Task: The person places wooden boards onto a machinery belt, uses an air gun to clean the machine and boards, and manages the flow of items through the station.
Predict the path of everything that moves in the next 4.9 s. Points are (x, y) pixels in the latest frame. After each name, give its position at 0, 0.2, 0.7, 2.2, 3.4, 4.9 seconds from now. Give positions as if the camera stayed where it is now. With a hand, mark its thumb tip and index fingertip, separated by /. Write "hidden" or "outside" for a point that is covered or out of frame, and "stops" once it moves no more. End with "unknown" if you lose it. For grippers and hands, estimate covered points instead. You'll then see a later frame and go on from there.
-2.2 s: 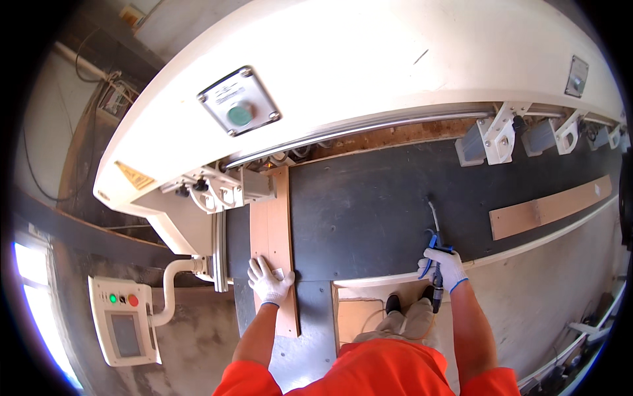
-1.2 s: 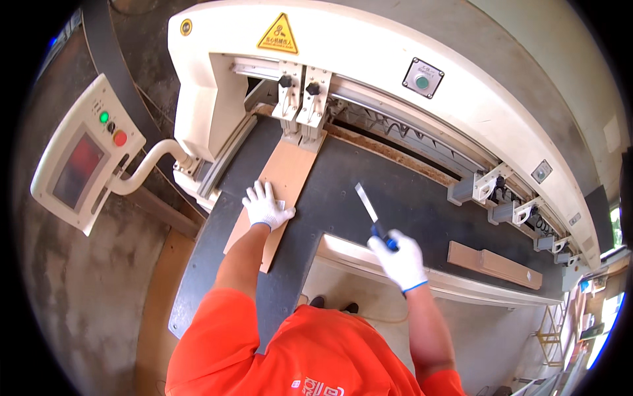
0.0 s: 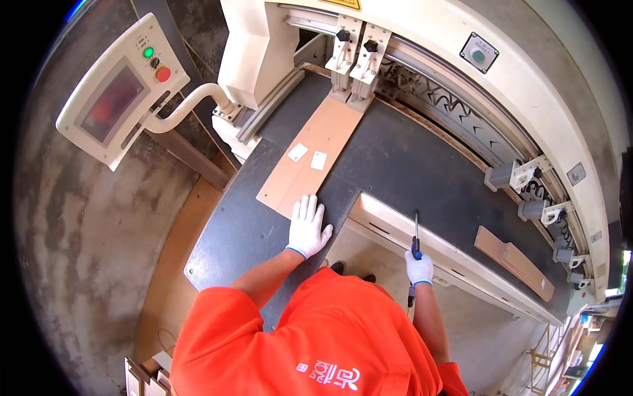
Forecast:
blue air gun with metal nozzle: (415, 246) (413, 246) (412, 247) (388, 268) (402, 259) (414, 228)
narrow wooden board with white label: (326, 152) (326, 152) (326, 152) (331, 150) (332, 153) (366, 128)
narrow wooden board with white label: (307, 144) (307, 144) (307, 144) (312, 137) (314, 132) (377, 114)
left hand: (329, 227)/(321, 206) (329, 228)/(321, 206) (328, 228)/(320, 207) (319, 187)/(293, 149) (330, 172)/(300, 136) (351, 122)/(357, 110)
right hand: (408, 252)/(412, 258) (406, 253)/(411, 259) (405, 253)/(409, 259) (382, 273)/(389, 277) (395, 265)/(403, 273) (406, 229)/(408, 235)

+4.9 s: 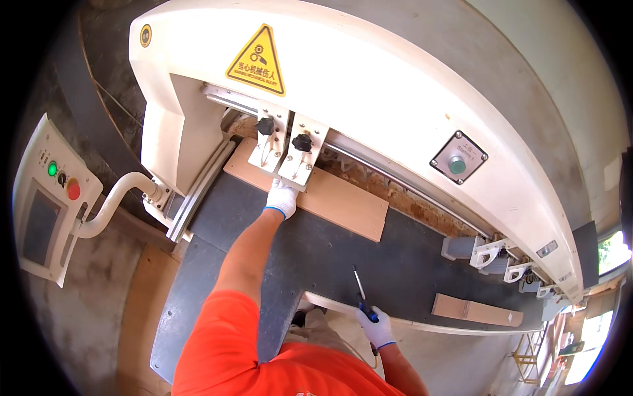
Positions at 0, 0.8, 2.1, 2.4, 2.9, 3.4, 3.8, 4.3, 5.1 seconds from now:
blue air gun with metal nozzle: (366, 308) (337, 304) (345, 313) (343, 309) (382, 287) (437, 254) (447, 246) (394, 279) (386, 234)
narrow wooden board with white label: (320, 185) (322, 185) (322, 185) (322, 185) (316, 184) (317, 185) (316, 189) (322, 202) (322, 202)
left hand: (292, 194)/(298, 178) (167, 212)/(169, 217) (243, 160)/(245, 164) (238, 159)/(235, 166) (284, 212)/(280, 196) (296, 221)/(288, 200) (296, 221)/(288, 199) (296, 221)/(287, 201) (310, 255)/(300, 233)
right hand: (357, 311)/(360, 314) (328, 312)/(334, 308) (335, 318)/(341, 312) (335, 316)/(340, 311) (370, 289)/(374, 286) (423, 255)/(431, 247) (431, 249)/(434, 247) (385, 282)/(388, 289) (385, 243)/(389, 244)

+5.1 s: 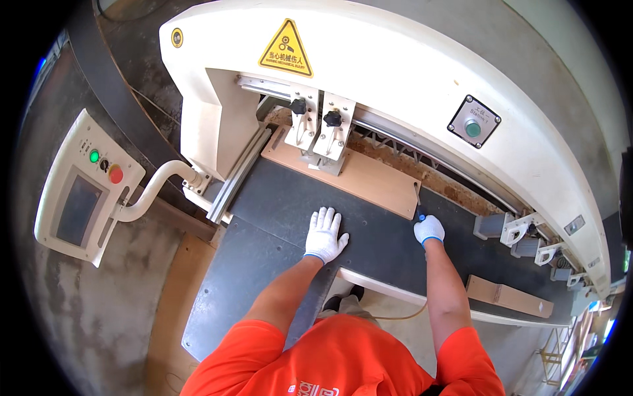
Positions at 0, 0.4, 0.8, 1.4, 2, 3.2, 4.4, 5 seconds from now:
blue air gun with metal nozzle: (420, 214) (421, 213) (421, 213) (422, 214) (422, 213) (385, 246) (368, 258) (360, 184)
narrow wooden board with white label: (338, 182) (338, 182) (338, 182) (338, 182) (338, 182) (333, 207) (355, 253) (355, 180)
small flat metal strip: (276, 140) (276, 140) (276, 140) (276, 140) (276, 140) (276, 142) (240, 239) (243, 238)
right hand: (420, 223)/(423, 224) (420, 223)/(424, 224) (422, 222)/(424, 224) (422, 222)/(425, 223) (422, 221)/(425, 223) (380, 257)/(383, 263) (377, 265)/(381, 252) (368, 193)/(370, 184)

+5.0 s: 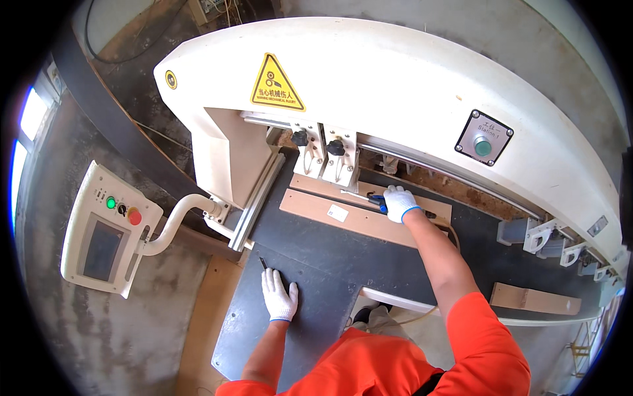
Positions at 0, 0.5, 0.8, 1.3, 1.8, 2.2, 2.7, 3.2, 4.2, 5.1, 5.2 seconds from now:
blue air gun with metal nozzle: (378, 200) (406, 241) (446, 277) (449, 264) (440, 242) (456, 265) (482, 244) (436, 298) (426, 316) (454, 355) (439, 369)
narrow wooden board with white label: (371, 197) (370, 204) (377, 196) (377, 182) (370, 183) (371, 183) (378, 179) stops
narrow wooden board with white label: (364, 222) (364, 222) (375, 212) (369, 201) (364, 203) (361, 201) (365, 195) stops
left hand: (292, 286)/(275, 272) (353, 274)/(341, 249) (378, 234)/(362, 205) (370, 214)/(353, 189) (368, 214)/(355, 193) (366, 220)/(352, 198) (322, 263)/(308, 249) (237, 251)/(238, 250) (354, 365)/(352, 364) outside outside
right hand: (387, 209)/(388, 199) (413, 254)/(418, 247) (440, 283)/(447, 274) (441, 268)/(448, 270) (435, 247)/(440, 251) (445, 265)/(458, 253) (465, 249)/(474, 238) (424, 307)/(433, 297) (416, 326)/(425, 315) (444, 366)/(445, 364) (436, 375)/(437, 373)

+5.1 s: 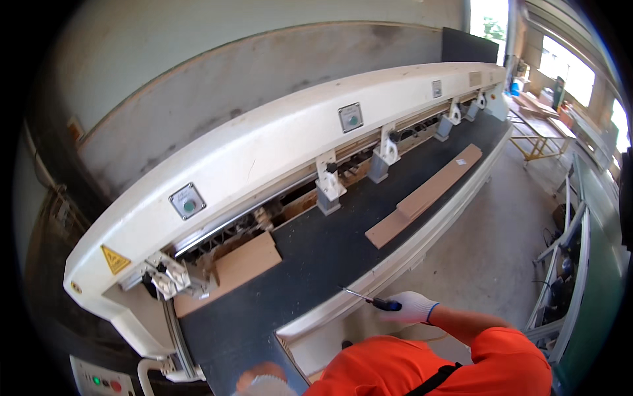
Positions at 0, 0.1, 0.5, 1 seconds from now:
blue air gun with metal nozzle: (384, 304) (392, 322) (416, 311) (410, 311)
left hand: outside outside outside (457, 381)/(457, 377)
right hand: (382, 318)/(390, 315) (392, 328)/(399, 324) (416, 319)/(422, 314) (412, 319)/(420, 314)

